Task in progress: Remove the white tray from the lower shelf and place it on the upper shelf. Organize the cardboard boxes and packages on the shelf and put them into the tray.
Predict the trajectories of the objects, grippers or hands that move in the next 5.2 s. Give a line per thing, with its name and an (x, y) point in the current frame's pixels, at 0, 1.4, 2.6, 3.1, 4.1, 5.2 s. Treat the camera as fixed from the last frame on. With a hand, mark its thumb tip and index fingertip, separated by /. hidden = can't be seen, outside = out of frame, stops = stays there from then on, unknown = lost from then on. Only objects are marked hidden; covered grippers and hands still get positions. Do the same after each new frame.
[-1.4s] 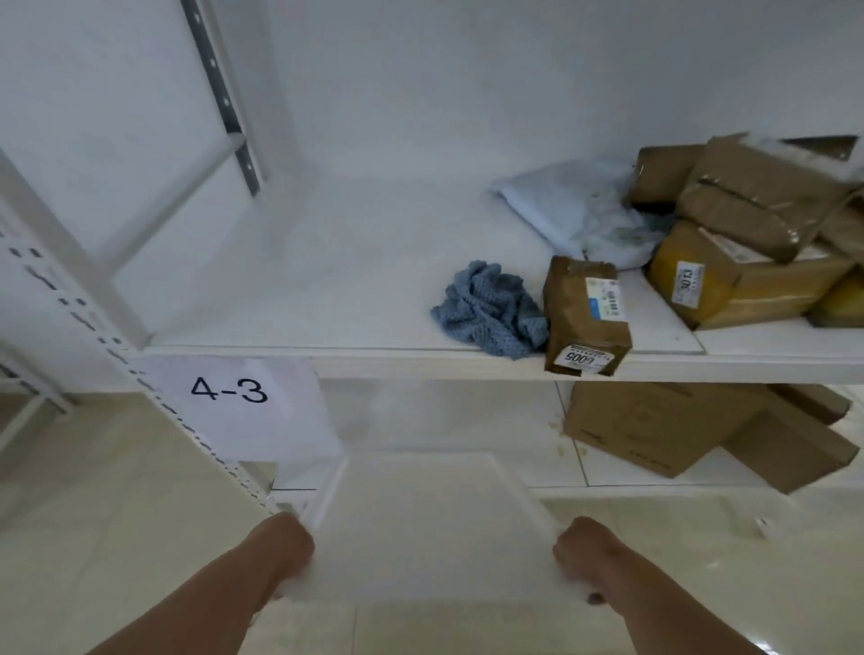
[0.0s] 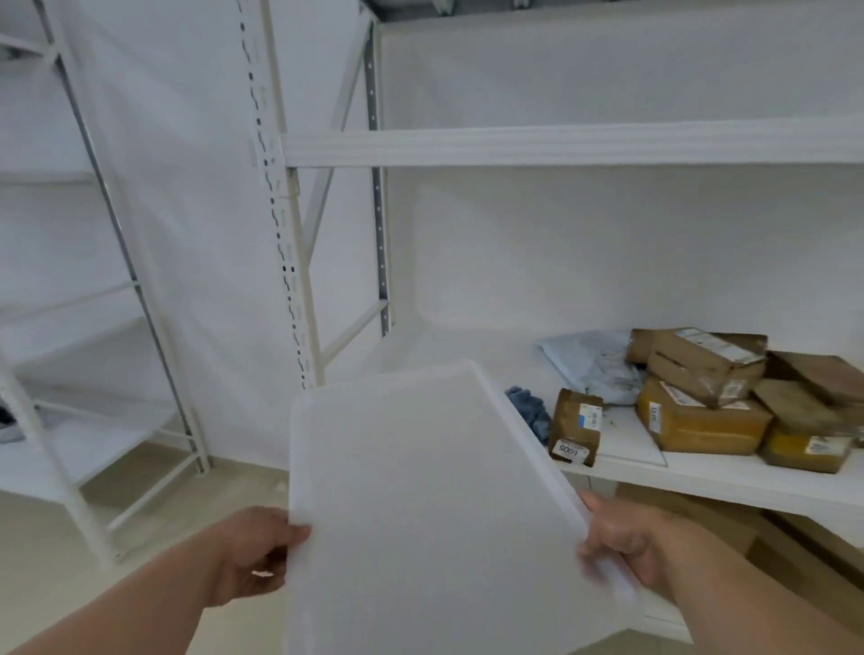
translucent white tray: (439, 520) (452, 371) (445, 359) (451, 368) (443, 373) (443, 373)
left hand: (308, 540)/(310, 542) (410, 361)/(417, 365) (452, 369)/(445, 366) (444, 384)/(456, 383) (459, 379)/(473, 373) (680, 347)/(676, 354)
right hand: (591, 572)/(553, 512) (508, 343)/(504, 344) (511, 369)/(507, 361) (509, 395)/(500, 393) (528, 385)/(528, 385) (749, 343)/(735, 360)

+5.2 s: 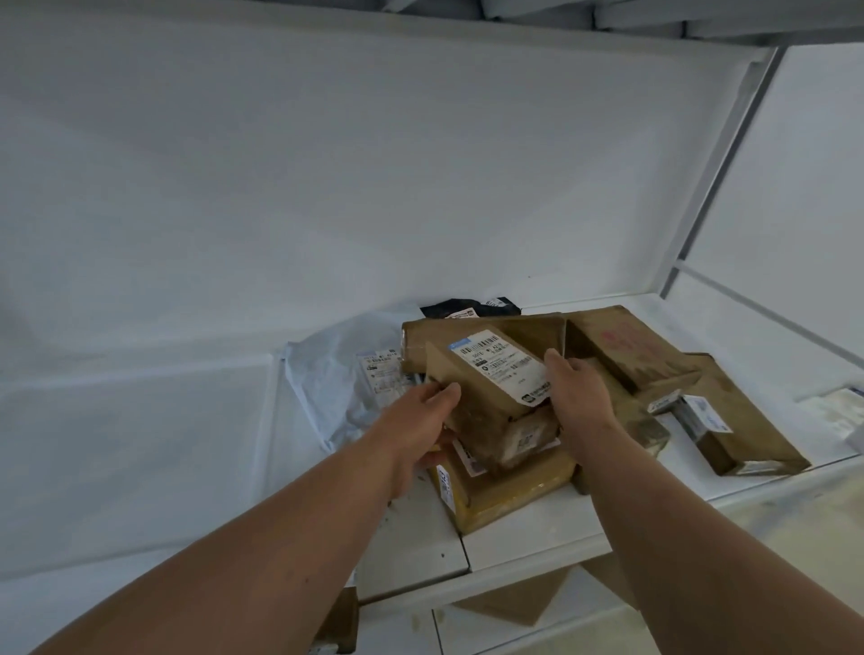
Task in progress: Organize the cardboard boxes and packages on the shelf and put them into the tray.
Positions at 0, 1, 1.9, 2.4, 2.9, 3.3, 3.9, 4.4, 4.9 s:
brown box labeled 2011: (493, 394) (305, 377) (130, 455) (35, 457) outside outside outside outside outside
narrow dark brown box labeled 6005: (337, 621) (337, 621) (265, 507) (175, 429) (76, 437) (60, 449) (87, 435) (55, 431) (87, 430)
left hand: (459, 384)/(457, 386) (273, 365)/(275, 364) (62, 451)/(85, 456) outside outside outside outside outside outside/(34, 413)
right hand: (549, 351)/(534, 377) (349, 460)/(358, 442) (330, 521)/(300, 442) (205, 426)/(202, 456) (94, 418)/(98, 451) (30, 461)/(129, 416) (27, 468)/(135, 418) (50, 418)/(55, 436) (103, 352)/(108, 401)

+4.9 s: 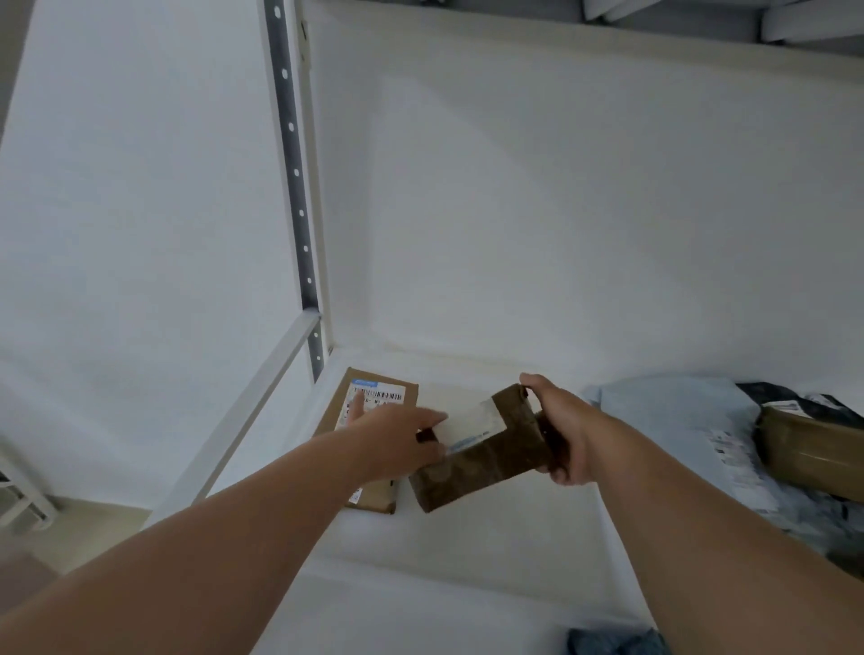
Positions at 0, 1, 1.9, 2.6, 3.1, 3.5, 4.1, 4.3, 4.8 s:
brown box labeled 2011: (365, 419) (369, 438) (368, 391) (357, 370) stops
narrow dark brown box labeled 6005: (482, 447) (446, 467) (430, 412) (432, 388) stops
yellow-taped box labeled 3013: outside outside outside outside outside (822, 603) (785, 614) (784, 614) (815, 631)
left hand: (437, 438)/(446, 417) (384, 448)/(360, 399) (358, 391)/(335, 372) (426, 394)/(398, 350) (742, 490)/(689, 438) outside/(862, 540) outside outside outside
right hand: (521, 379)/(522, 430) (414, 504)/(468, 419) (434, 430)/(447, 406) (491, 458)/(504, 423) (848, 538)/(834, 512) outside outside outside outside

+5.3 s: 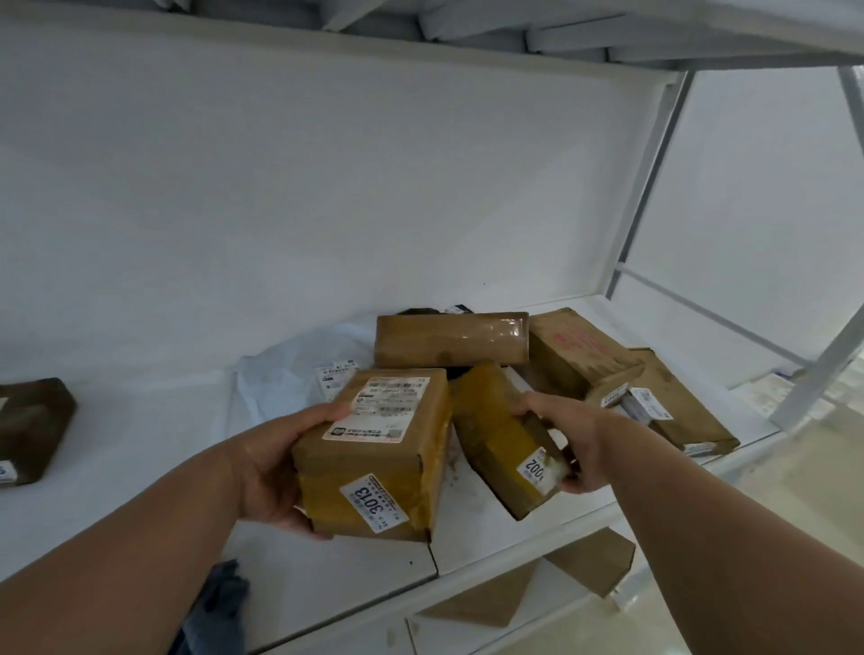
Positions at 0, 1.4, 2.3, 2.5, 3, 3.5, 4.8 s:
yellow-taped box labeled 3013: (375, 450) outside outside outside outside outside (139, 344)
worn yellow-taped cardboard box: (506, 439) (120, 456) (53, 459) (61, 470) (64, 430) (52, 413) outside
left hand: (363, 428)/(361, 451) outside outside outside outside outside outside
right hand: (508, 415)/(523, 435) (167, 408)/(138, 460) (100, 386)/(106, 417) (35, 456)/(100, 428) (56, 425)/(102, 410) (68, 426)/(89, 409) (132, 334)/(158, 348)

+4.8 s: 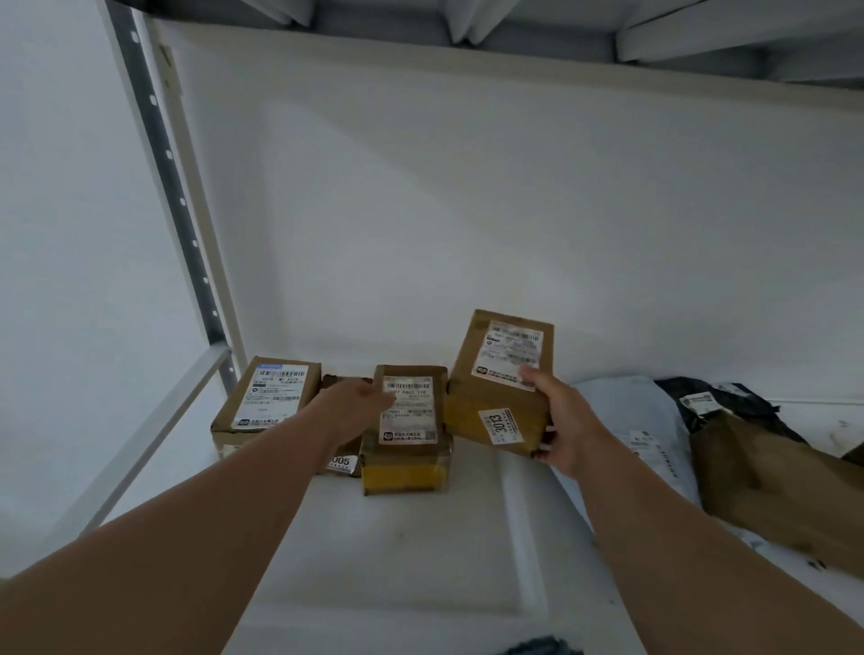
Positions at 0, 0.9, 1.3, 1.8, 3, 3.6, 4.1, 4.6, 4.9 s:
brown box labeled 2011: (266, 405) (266, 405) (266, 405) (266, 405) (252, 411) (247, 405) (238, 444) stops
narrow dark brown box labeled 6005: (344, 432) (344, 432) (344, 432) (344, 432) (313, 417) (329, 413) (322, 357) (240, 380) (236, 381)
yellow-taped box labeled 3013: (501, 381) (492, 416) (512, 369) (401, 396) (439, 386) stops
left hand: (394, 392)/(386, 403) (339, 439)/(343, 442) (363, 455)/(378, 442) (349, 407)/(361, 434) (212, 425)/(186, 408) (252, 441)/(226, 410) (228, 440)/(198, 430) (209, 407)/(218, 408) (215, 409)/(220, 412)
right hand: (512, 374)/(512, 386) (499, 396)/(500, 412) (525, 356)/(530, 374) (430, 365)/(419, 386) (300, 446)/(315, 437) (323, 420)/(354, 439) (324, 382)/(359, 370) (248, 381)/(285, 399) (259, 410)/(269, 404)

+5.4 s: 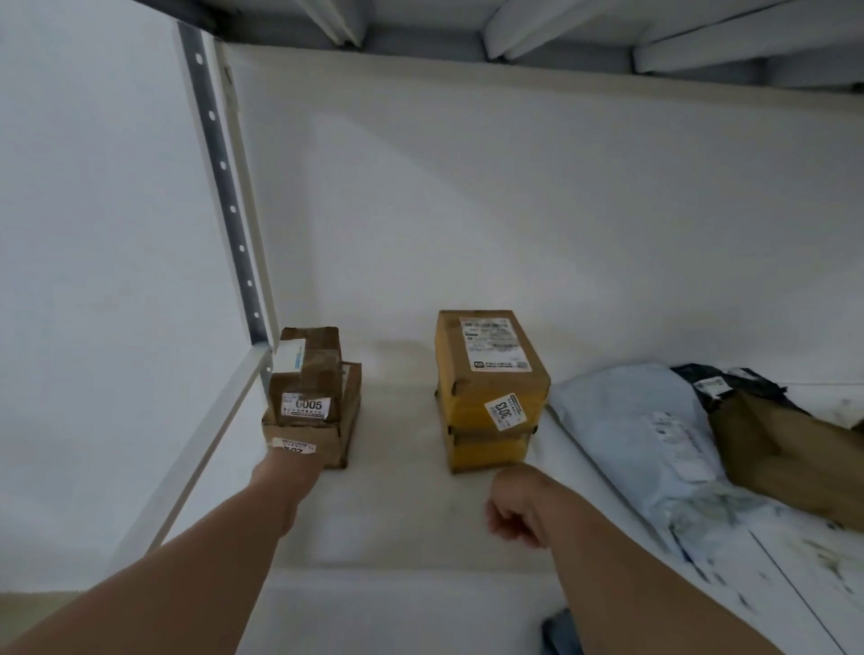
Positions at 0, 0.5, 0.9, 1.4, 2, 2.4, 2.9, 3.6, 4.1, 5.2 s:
brown box labeled 2011: (313, 432) (313, 432) (307, 430) (296, 437) (302, 444) (313, 442) stops
narrow dark brown box labeled 6005: (306, 375) (306, 375) (306, 375) (306, 375) (306, 375) (282, 368) (298, 365) stops
yellow-taped box labeled 3013: (490, 371) (488, 369) (440, 364) (376, 375) (372, 375) (370, 374) (383, 364) stops
worn yellow-taped cardboard box: (483, 447) (481, 446) (442, 442) (382, 458) (392, 457) (385, 458) (379, 443) (382, 434) stops
light gray plastic mailer bag: (648, 446) (648, 446) (648, 446) (648, 446) (648, 446) (648, 446) (648, 446) (648, 446) (629, 428) (575, 383)
left hand: (323, 464)/(303, 466) (291, 477)/(266, 455) (297, 450)/(250, 426) (303, 451)/(276, 423) (295, 454)/(243, 428) (267, 379)/(261, 367) (281, 383)/(288, 373) (339, 378)/(330, 408) (525, 432)/(520, 406) (625, 416)/(610, 403)
right hand: (506, 508)/(489, 517) (535, 387)/(501, 397) (488, 390)/(463, 398) (417, 405)/(397, 408) (448, 422)/(435, 409) (396, 437)/(424, 413) (396, 422)/(424, 425) (502, 444)/(491, 441) (635, 517)/(658, 481) (701, 410)/(709, 397)

